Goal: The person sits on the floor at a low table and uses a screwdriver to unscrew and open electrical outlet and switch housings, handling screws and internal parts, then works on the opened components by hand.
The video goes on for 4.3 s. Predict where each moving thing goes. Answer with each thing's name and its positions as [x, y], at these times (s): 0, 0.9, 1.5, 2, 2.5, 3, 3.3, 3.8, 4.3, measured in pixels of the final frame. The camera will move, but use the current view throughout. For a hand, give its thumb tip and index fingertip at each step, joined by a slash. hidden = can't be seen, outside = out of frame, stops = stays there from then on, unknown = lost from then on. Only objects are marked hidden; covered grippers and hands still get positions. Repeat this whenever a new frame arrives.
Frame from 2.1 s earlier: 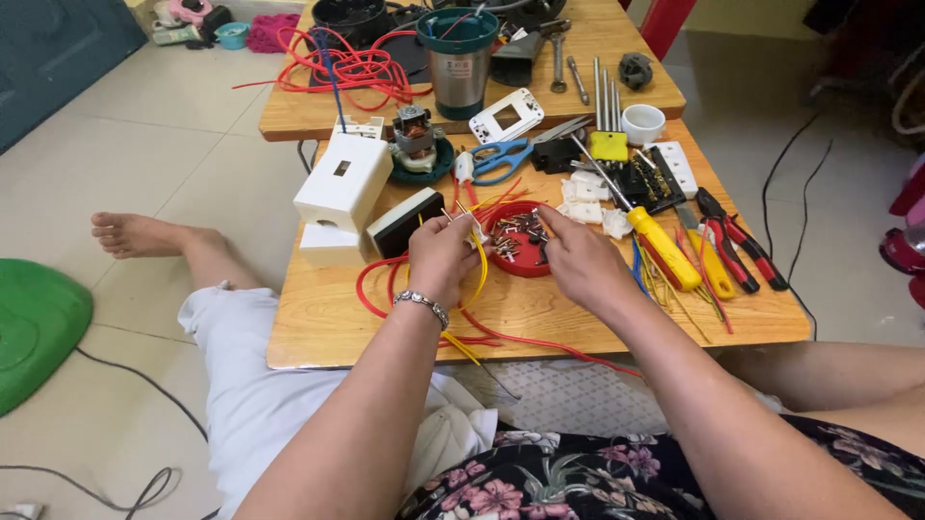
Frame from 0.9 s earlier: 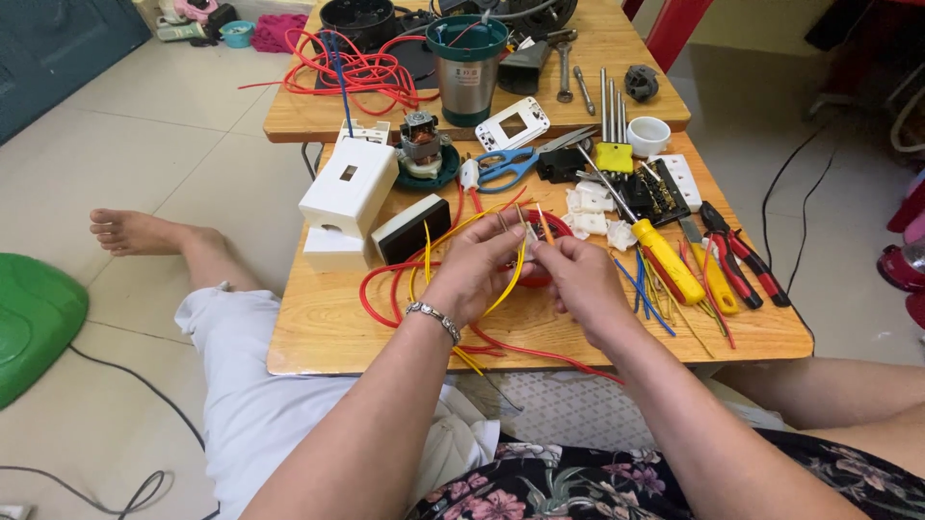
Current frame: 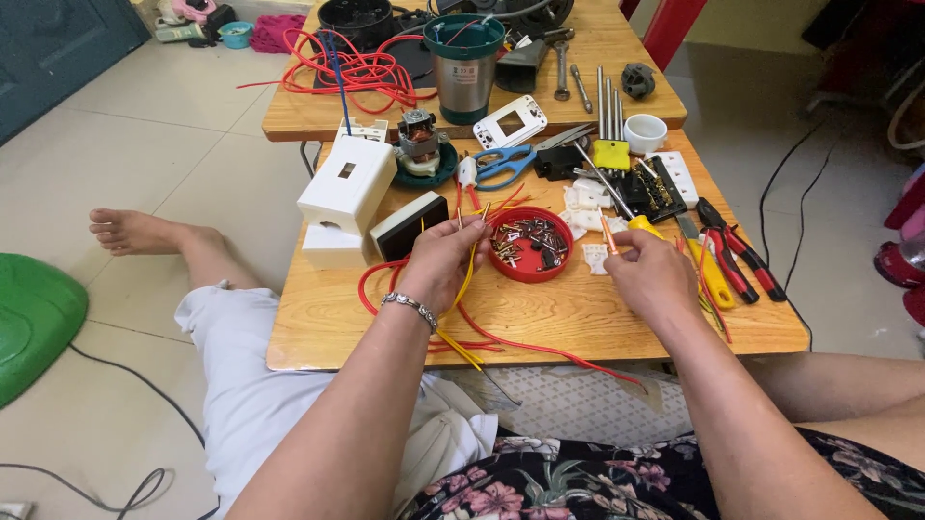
large yellow and red screwdriver: [642, 227] [641, 224] [623, 296] [583, 301] [583, 302] [585, 301] [591, 304] [598, 297] [600, 308]
small orange screwdriver: [610, 243] [580, 278] stops
yellow wire with metal terminal: [470, 269] [471, 223] [465, 268] [458, 275] stops
left hand: [485, 221]/[480, 217] [489, 225]/[490, 226] [475, 197]/[482, 208] [464, 199]/[473, 208] [465, 200]/[470, 209] [469, 201]/[474, 211] [473, 204]/[478, 211] [487, 205]/[478, 211] [488, 208]/[485, 216]
right hand: [615, 263]/[616, 248] [650, 254]/[669, 238] [640, 313]/[638, 334] [603, 320]/[588, 323] [610, 319]/[602, 337] [631, 311]/[589, 330] [626, 315]/[603, 324] [621, 312]/[626, 310] [618, 309]/[601, 325]

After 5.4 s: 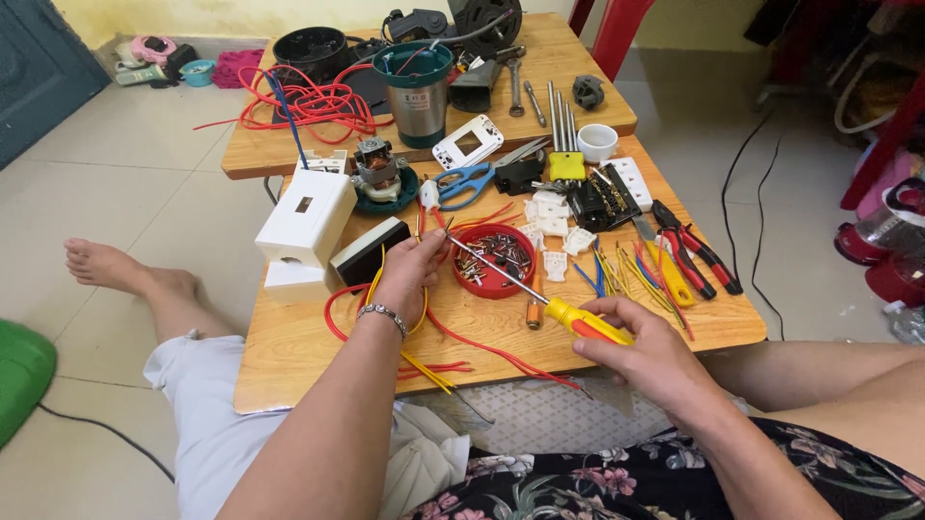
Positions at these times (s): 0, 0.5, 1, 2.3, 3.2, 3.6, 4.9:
right hand: [575, 349]/[584, 315] [573, 354]/[584, 315] [577, 349]/[580, 322] [559, 360]/[585, 326] [569, 333]/[568, 350] [571, 329]/[565, 348] [563, 347]/[564, 345]

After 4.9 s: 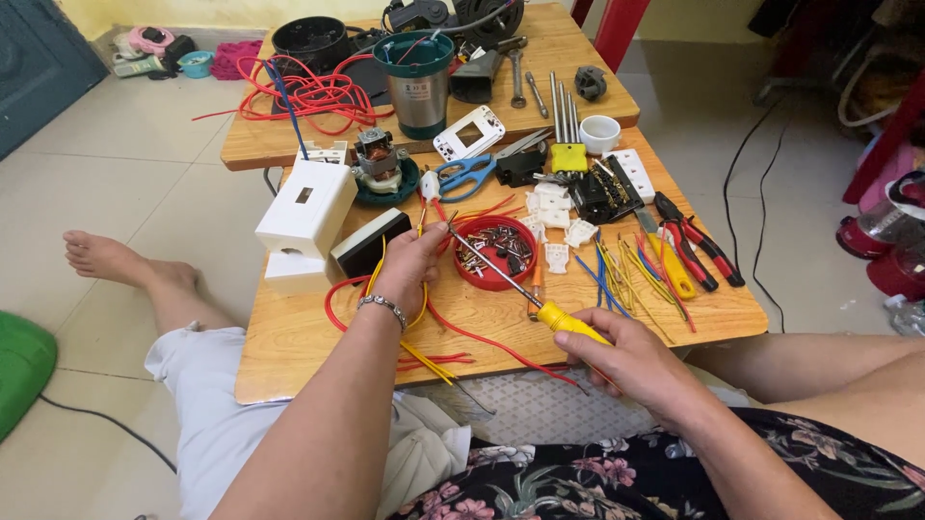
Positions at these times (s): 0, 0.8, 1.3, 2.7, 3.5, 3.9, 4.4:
large yellow and red screwdriver: [554, 315] [561, 326] [575, 306] [561, 306] [544, 317] stops
yellow wire with metal terminal: [425, 295] [425, 299] [421, 238] [436, 219] [422, 278] [427, 282] [428, 284]
left hand: [449, 225]/[444, 230] [446, 226]/[447, 238] [455, 234]/[450, 239] [444, 227]/[433, 220] [437, 217]/[437, 225] stops
right hand: [564, 339]/[564, 336] [587, 320]/[553, 351] [590, 299]/[584, 323] [570, 308]/[569, 329] [560, 322]/[553, 339] stops

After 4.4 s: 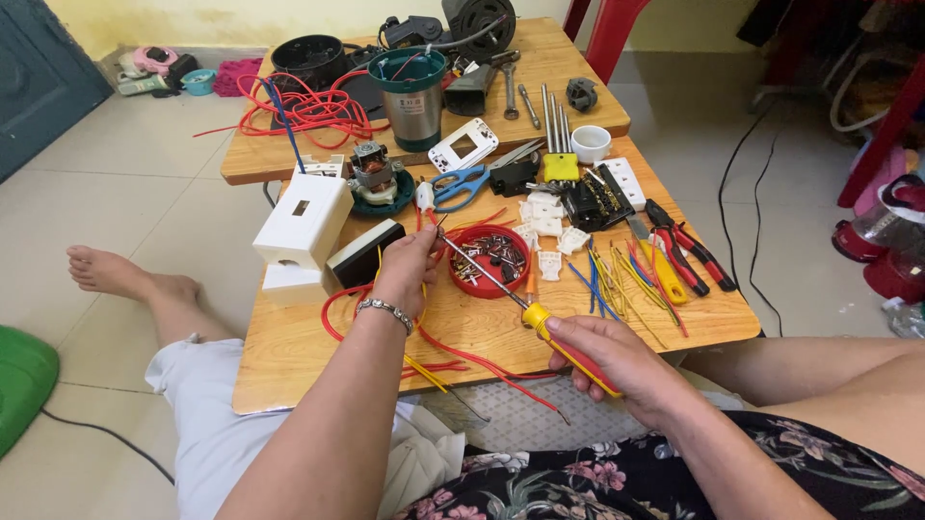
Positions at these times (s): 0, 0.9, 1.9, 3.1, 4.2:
yellow wire with metal terminal: [423, 290] [425, 298] [425, 298] [377, 280] [377, 285]
right hand: [556, 325]/[549, 347] [570, 319]/[533, 341] [573, 315]/[534, 341] [560, 340]/[561, 317] [569, 321]/[561, 326]

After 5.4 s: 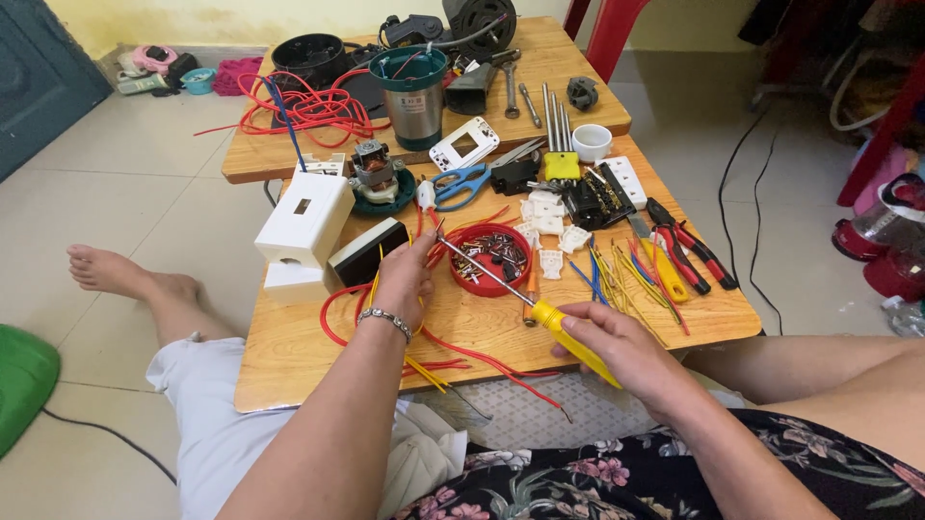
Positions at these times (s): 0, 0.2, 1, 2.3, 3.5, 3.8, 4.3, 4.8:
large yellow and red screwdriver: [548, 315] [544, 317] [542, 328] [547, 326] [547, 319] [571, 301] stops
left hand: [435, 229]/[432, 245] [437, 230]/[432, 246] [431, 232]/[433, 247] [437, 235]/[443, 248] [435, 229]/[440, 242] [445, 237]/[448, 240] [468, 249]/[460, 232] [449, 244]/[447, 211]
right hand: [569, 319]/[558, 313] [546, 352]/[563, 322] [565, 329]/[548, 356] [558, 343]/[546, 334] [556, 338]/[547, 325] [575, 318]/[574, 300] [564, 316]/[577, 300] [557, 315]/[572, 298]

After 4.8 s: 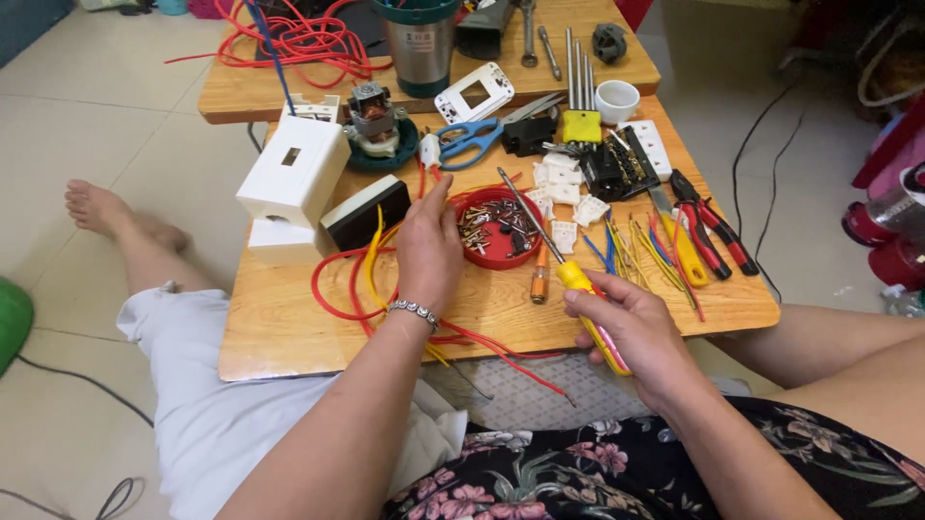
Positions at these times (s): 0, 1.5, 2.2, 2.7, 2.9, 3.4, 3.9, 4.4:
large yellow and red screwdriver: [575, 279] [565, 292] [566, 292] [572, 292] [569, 291] [568, 292] [570, 291] [552, 315]
black and white outlet box: [364, 214] [392, 218] [426, 192] [437, 181] [383, 153] [422, 222] [434, 217] [429, 224]
yellow wire with metal terminal: [371, 260] [456, 271] [494, 294] [513, 288] [482, 245] [372, 162] stops
left hand: [450, 212]/[449, 176] [393, 234]/[378, 212] [452, 195]/[411, 189] [426, 137]/[440, 166] [374, 114]/[370, 130] [445, 212]/[406, 190] [453, 224]/[417, 183] [439, 229]/[415, 201]
right hand: [564, 298]/[579, 278] [562, 316]/[574, 287] [562, 316]/[575, 289] [566, 310]/[577, 289] [565, 312]/[575, 288] [563, 313]/[576, 289] [568, 314]/[577, 285] [556, 344]/[552, 309]

